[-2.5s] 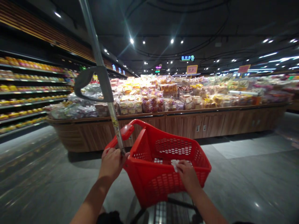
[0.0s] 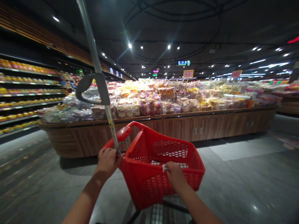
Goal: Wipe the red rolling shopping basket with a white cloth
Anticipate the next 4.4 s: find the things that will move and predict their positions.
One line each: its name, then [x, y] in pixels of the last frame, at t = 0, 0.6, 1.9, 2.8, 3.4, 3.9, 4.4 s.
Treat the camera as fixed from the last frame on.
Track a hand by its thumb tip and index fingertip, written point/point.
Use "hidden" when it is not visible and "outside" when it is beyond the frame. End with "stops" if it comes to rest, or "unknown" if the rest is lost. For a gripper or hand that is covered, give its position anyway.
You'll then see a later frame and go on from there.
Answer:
red rolling shopping basket: [160, 163] [156, 162] [147, 156] [143, 159] [142, 159] [142, 161] [144, 157]
white cloth: [165, 168] [187, 168] [172, 173] [173, 183] [165, 189] [163, 192] [163, 187]
left hand: [121, 155]/[119, 157] [139, 162]/[138, 157] [149, 161]/[149, 166] [143, 163]/[142, 169] [153, 172]/[152, 176] [154, 179]/[156, 186] [153, 176]/[155, 183]
right hand: [172, 170]/[167, 171] [190, 171]/[186, 170] [179, 179]/[174, 177] [182, 187]/[174, 182] [172, 199]/[164, 194] [175, 200]/[165, 194] [174, 196]/[164, 190]

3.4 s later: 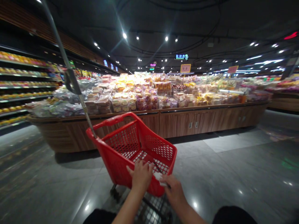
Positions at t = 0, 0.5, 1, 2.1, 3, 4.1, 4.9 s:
white cloth: [159, 178] [158, 180] [158, 177] [153, 179] [171, 162] [163, 167] [170, 160]
left hand: [149, 163]/[148, 167] [149, 169]/[151, 176] [149, 167]/[150, 173] [140, 172]/[140, 178] unknown
right hand: [166, 186]/[159, 182] [169, 187]/[159, 182] [168, 183]/[159, 179] [163, 188]/[153, 184] [176, 167]/[171, 163] [168, 171]/[162, 169] [173, 163]/[169, 163]

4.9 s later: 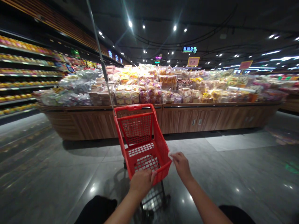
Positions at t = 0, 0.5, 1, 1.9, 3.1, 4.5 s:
red rolling shopping basket: [142, 146] [141, 149] [142, 152] [149, 147] [144, 152] [146, 151]
white cloth: [171, 156] [164, 161] [163, 162] [160, 165] [158, 156] [146, 173]
left hand: [155, 172]/[150, 178] [148, 179]/[144, 185] [141, 186]/[135, 191] [158, 177]/[156, 176] [146, 191]/[141, 193] [142, 189]/[133, 189]
right hand: [173, 159]/[169, 159] [167, 161]/[163, 162] [165, 163]/[164, 163] [162, 165]/[159, 166] [158, 158]/[155, 159] [149, 180]/[144, 178]

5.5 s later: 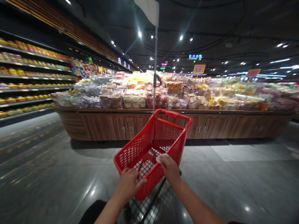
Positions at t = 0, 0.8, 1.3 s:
white cloth: [161, 158] [157, 157] [166, 151]
left hand: [146, 178]/[140, 180] [141, 168]/[138, 172] [138, 168]/[136, 171]
right hand: [164, 162]/[158, 159] [162, 160]/[155, 157] [170, 153]/[164, 150]

